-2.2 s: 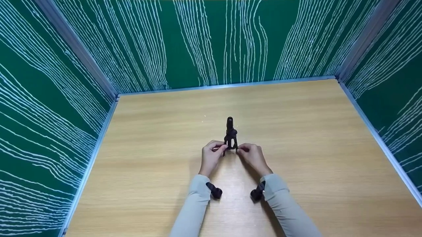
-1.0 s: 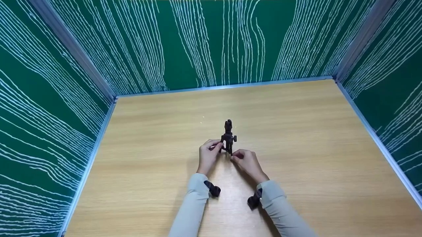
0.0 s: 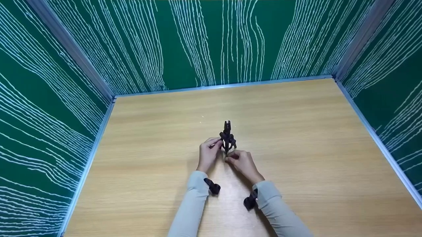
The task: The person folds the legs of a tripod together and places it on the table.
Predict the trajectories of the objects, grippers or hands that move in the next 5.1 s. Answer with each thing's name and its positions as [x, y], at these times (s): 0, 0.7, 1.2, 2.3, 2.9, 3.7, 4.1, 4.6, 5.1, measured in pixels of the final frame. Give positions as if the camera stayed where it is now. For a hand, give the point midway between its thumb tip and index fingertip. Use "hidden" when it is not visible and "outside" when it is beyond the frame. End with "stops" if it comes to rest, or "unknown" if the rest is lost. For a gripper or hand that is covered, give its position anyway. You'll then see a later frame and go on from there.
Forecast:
left hand: [230, 138] [231, 137] [231, 136] [228, 143] [231, 147] stops
right hand: [234, 157] [231, 156] [231, 154] [239, 153] [246, 147] [244, 146] stops

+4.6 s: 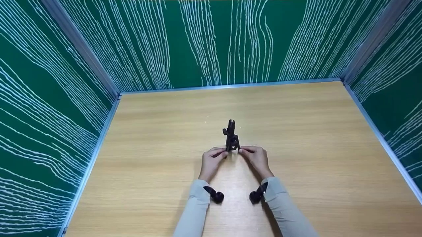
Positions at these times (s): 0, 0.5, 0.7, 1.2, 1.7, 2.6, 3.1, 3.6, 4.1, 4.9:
left hand: [236, 149] [236, 149] [236, 149] [236, 149] [236, 148] [242, 122] [245, 121] [244, 121] [245, 121] [237, 121]

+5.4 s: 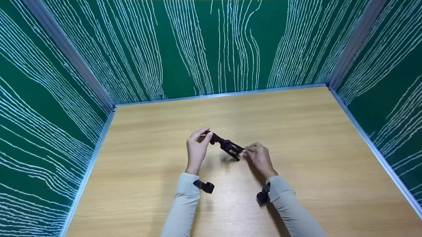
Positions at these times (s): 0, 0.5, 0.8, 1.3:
left hand: [219, 129] [214, 135] [212, 137] [210, 144]

